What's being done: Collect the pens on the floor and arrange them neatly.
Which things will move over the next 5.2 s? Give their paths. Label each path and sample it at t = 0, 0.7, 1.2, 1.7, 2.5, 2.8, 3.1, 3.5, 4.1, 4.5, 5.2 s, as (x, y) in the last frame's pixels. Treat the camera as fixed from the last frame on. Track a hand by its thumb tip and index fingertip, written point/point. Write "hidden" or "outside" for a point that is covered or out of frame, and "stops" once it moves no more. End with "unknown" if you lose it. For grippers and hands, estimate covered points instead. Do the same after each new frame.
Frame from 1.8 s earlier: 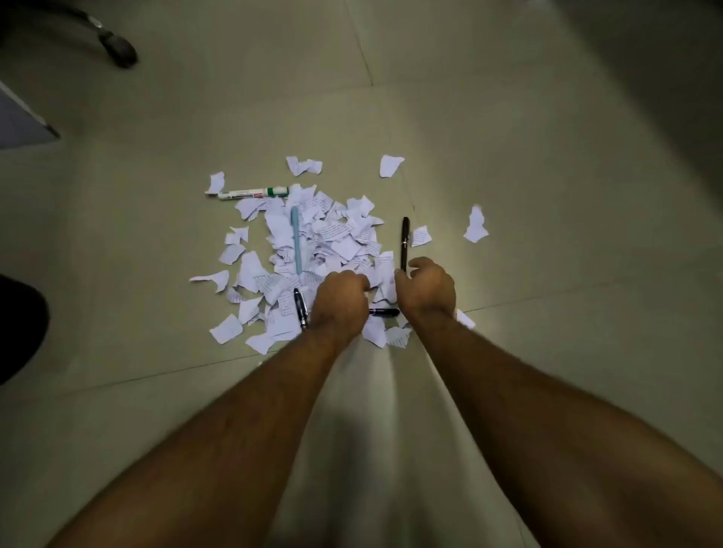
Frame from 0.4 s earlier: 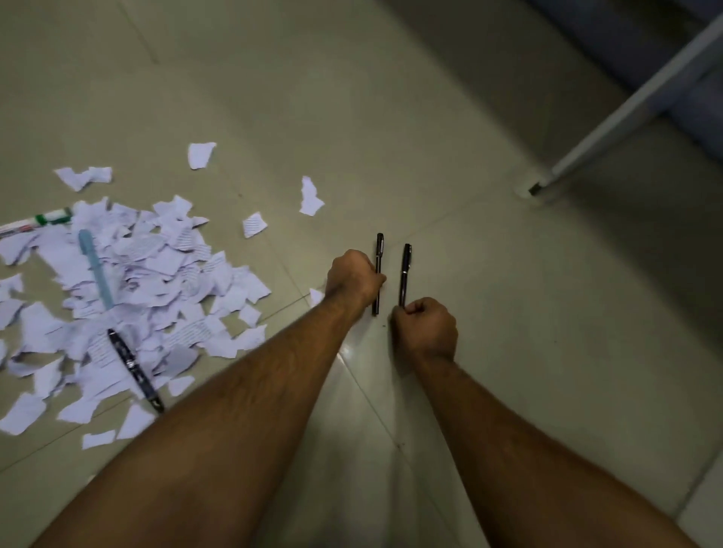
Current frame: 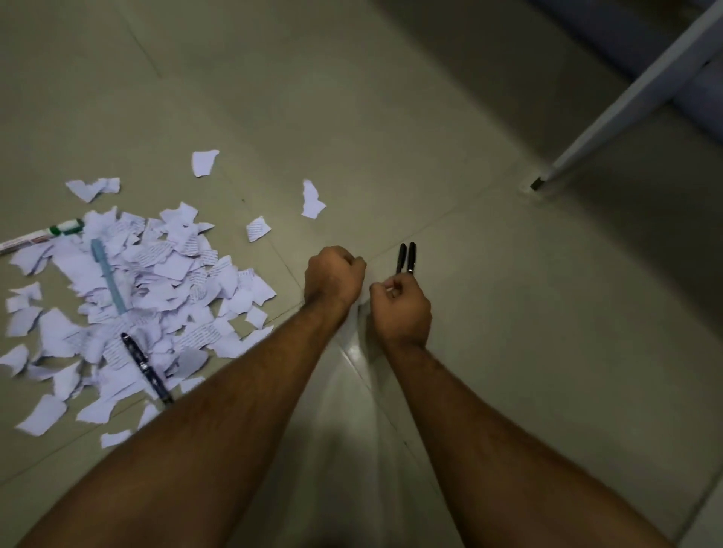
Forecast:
patterned black pen: (147, 368) (147, 368) (158, 371) (127, 317) (388, 275) (392, 280) stops
light blue pen: (108, 276) (108, 276) (107, 271) (142, 238) (422, 272) stops
white marker with green cap: (41, 235) (41, 235) (41, 235) (41, 235) (41, 235) (41, 235) (41, 235) (41, 235) (25, 245) (23, 263) (212, 276)
left hand: (357, 258)/(355, 270) (129, 360)/(118, 367) (164, 360)/(155, 366) (131, 297)/(124, 323) (396, 269)/(389, 276) (376, 263)/(376, 269) (259, 255)/(262, 256) (114, 276)/(117, 274) (51, 234)/(51, 220) (52, 240)/(57, 233) (157, 245)/(154, 232)
right hand: (377, 287)/(381, 290) (124, 318)/(131, 318) (102, 304)/(128, 291) (149, 280)/(163, 283) (418, 299)/(425, 301) (403, 279)/(405, 279) (285, 267)/(286, 261) (152, 291)/(189, 259) (148, 300)/(188, 257) (150, 299)/(187, 255) (153, 287)/(193, 250)

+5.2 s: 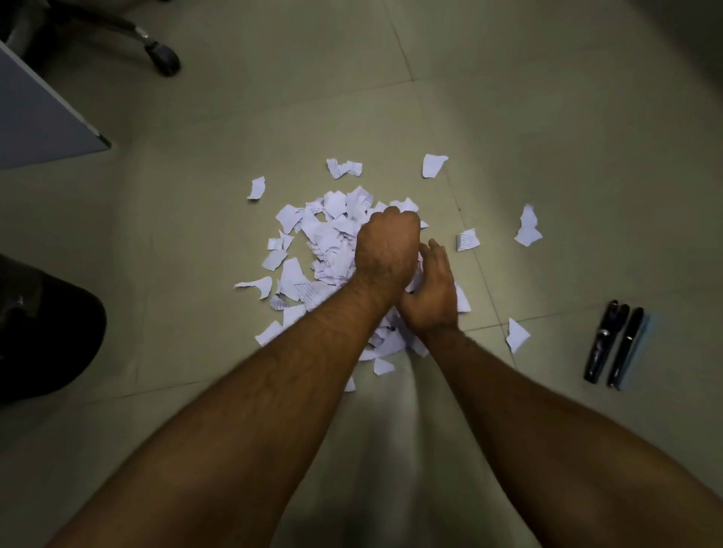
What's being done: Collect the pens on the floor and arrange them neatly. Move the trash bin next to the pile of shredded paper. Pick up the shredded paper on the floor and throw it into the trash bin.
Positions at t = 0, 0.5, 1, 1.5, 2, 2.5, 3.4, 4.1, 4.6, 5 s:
white marker with green cap: (419, 270) (590, 340) (613, 350) (598, 360) stops
black trash bin: (43, 325) (43, 325) (43, 325) (43, 325) (43, 325) outside (102, 234) (94, 235) stops
handful of shredded paper: hidden hidden hidden hidden hidden hidden hidden (353, 297) (371, 302) (352, 307)
left hand: (404, 235)/(403, 223) (608, 319)/(590, 311) (596, 317)/(577, 311) (449, 281)/(444, 270) (147, 297)/(128, 300) outside (137, 245)/(112, 238) (359, 313)/(313, 273) (356, 328)/(348, 308) (319, 314)/(320, 308)
right hand: (388, 270)/(418, 245) (541, 373)/(553, 358) (546, 377)/(601, 360) (452, 327)/(464, 302) (270, 328)/(279, 287) (169, 326)/(171, 279) (264, 267)/(270, 233) (352, 303)/(365, 268) (374, 318)/(376, 282) (378, 323)/(372, 315)

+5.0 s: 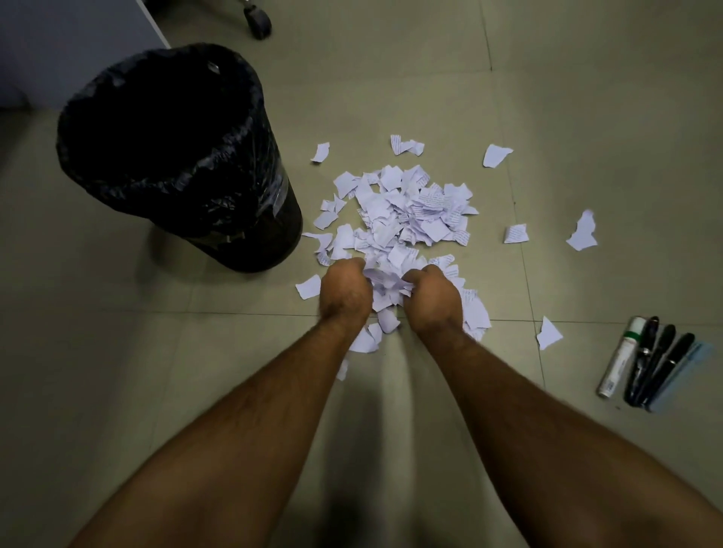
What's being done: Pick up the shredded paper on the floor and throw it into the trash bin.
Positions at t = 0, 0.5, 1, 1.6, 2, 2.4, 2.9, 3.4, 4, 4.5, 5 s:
handful of shredded paper: (386, 284) (383, 239) (301, 105) (241, 135) (210, 179) (210, 179) hidden hidden hidden hidden hidden
handful of shredded paper: hidden hidden hidden hidden hidden hidden (420, 297) (420, 283) (419, 301) (413, 253) (295, 43)
left hand: (357, 274)/(359, 270) (333, 234)/(339, 229) (215, 53)/(222, 66) (133, 86)/(147, 92) (209, 65)/(223, 60) (389, 249)/(394, 231) (401, 318)/(393, 278) (402, 317)/(407, 283) (409, 310)/(410, 297) (373, 254)/(381, 251) (229, 49)/(243, 48)
right hand: (411, 294)/(406, 286) (414, 243)/(413, 249) (275, 90)/(287, 115) (174, 88)/(180, 78) (244, 47)/(240, 42) (416, 239)/(431, 228) (416, 313)/(441, 276) (426, 309)/(430, 280) (422, 305)/(424, 296) (434, 265)/(435, 260) (321, 86)/(328, 83)

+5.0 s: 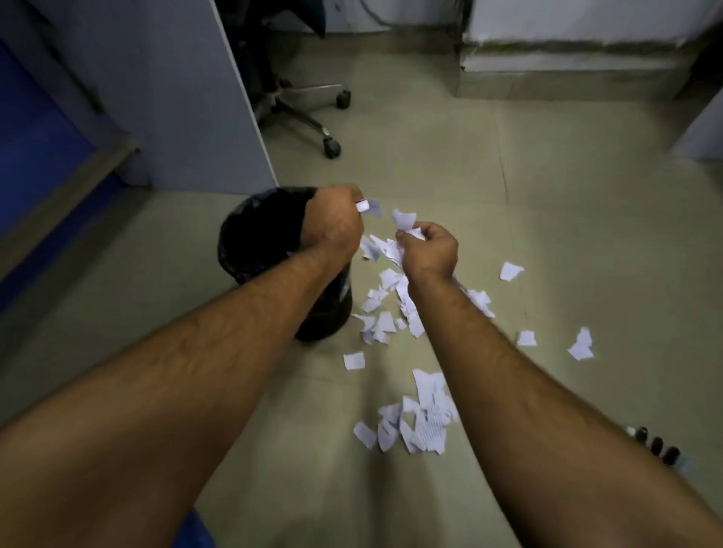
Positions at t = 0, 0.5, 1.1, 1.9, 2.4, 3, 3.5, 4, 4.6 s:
handful of shredded paper: (392, 219) (298, 218) (277, 265) hidden hidden hidden hidden hidden hidden
handful of shredded paper: (416, 416) (416, 416) (416, 416) (430, 400) (465, 399) (458, 420) (458, 418) (448, 409) (402, 235)
left hand: (350, 215)/(358, 215) (284, 224)/(272, 227) (360, 221)/(365, 220) (431, 408)/(404, 388) (469, 412)/(448, 379) (459, 442)/(461, 401) (449, 427)/(449, 404) (427, 409)/(431, 408) (379, 226)/(380, 225)
right hand: (398, 234)/(403, 235) (307, 226)/(310, 210) (386, 226)/(378, 213) (461, 399)/(477, 385) (486, 414)/(500, 388) (451, 440)/(466, 391) (463, 421)/(461, 406) (467, 409)/(463, 407) (403, 243)/(406, 241)

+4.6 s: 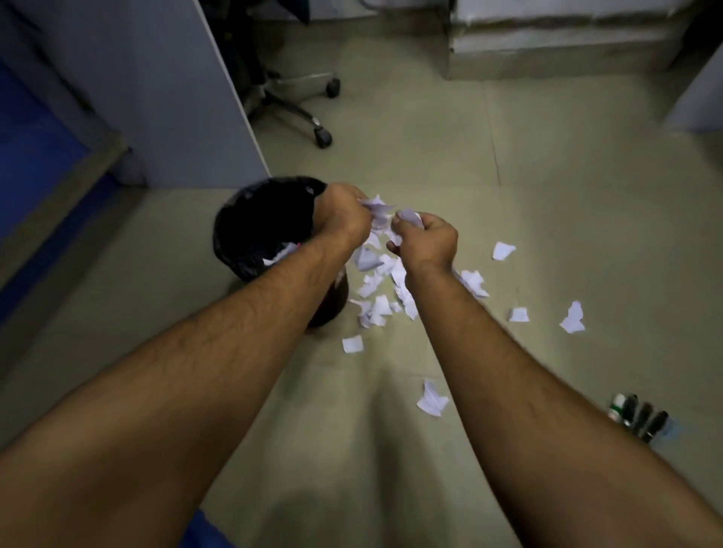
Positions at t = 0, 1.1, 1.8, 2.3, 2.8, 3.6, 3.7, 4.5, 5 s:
handful of shredded paper: (389, 218) (266, 249) hidden hidden hidden hidden hidden hidden hidden
handful of shredded paper: (436, 288) (436, 288) (436, 288) (436, 288) (432, 295) (440, 329) (443, 333) (437, 273) (314, 184)
left hand: (367, 210)/(368, 209) (348, 200)/(350, 193) (403, 375)/(395, 353) (402, 343)/(384, 314) (420, 320)/(425, 294) (423, 340)/(427, 317) (422, 338)/(427, 323) (398, 276)/(401, 268) (268, 185)/(277, 185)
right hand: (391, 225)/(393, 224) (363, 205)/(365, 196) (426, 395)/(433, 379) (422, 333)/(454, 309) (422, 325)/(438, 301) (460, 344)/(456, 338) (465, 343)/(462, 333) (465, 281)/(458, 286) (333, 185)/(328, 192)

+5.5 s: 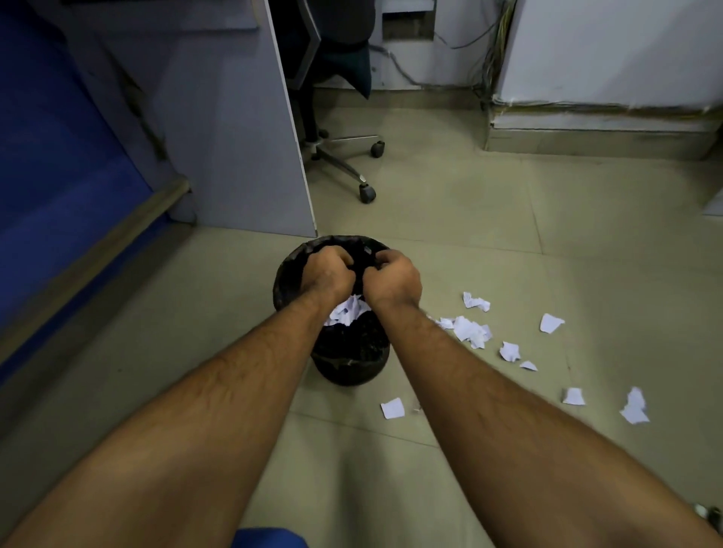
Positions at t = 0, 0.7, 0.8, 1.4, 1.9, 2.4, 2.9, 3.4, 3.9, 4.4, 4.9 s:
handful of shredded paper: (498, 433) (498, 433) (498, 433) (512, 428) (510, 430) (503, 433) (487, 441) (505, 414) (467, 296) (358, 269) (333, 304)
left hand: (345, 273)/(353, 265) (476, 382)/(471, 369) (466, 411)/(459, 392) (501, 441)/(485, 386) (479, 433)/(474, 424) (486, 460)/(476, 407) (465, 437)/(461, 432) (457, 404)/(460, 404) (425, 280)/(430, 280) (342, 276)/(338, 268) (400, 268)/(399, 260)
right hand: (377, 270)/(378, 254) (493, 394)/(504, 384) (497, 426)/(513, 411) (508, 426)/(517, 391) (506, 439)/(505, 419) (479, 446)/(495, 404) (493, 458)/(492, 455) (505, 416)/(504, 427) (454, 308)/(458, 323) (359, 275)/(358, 281) (422, 272)/(415, 260)

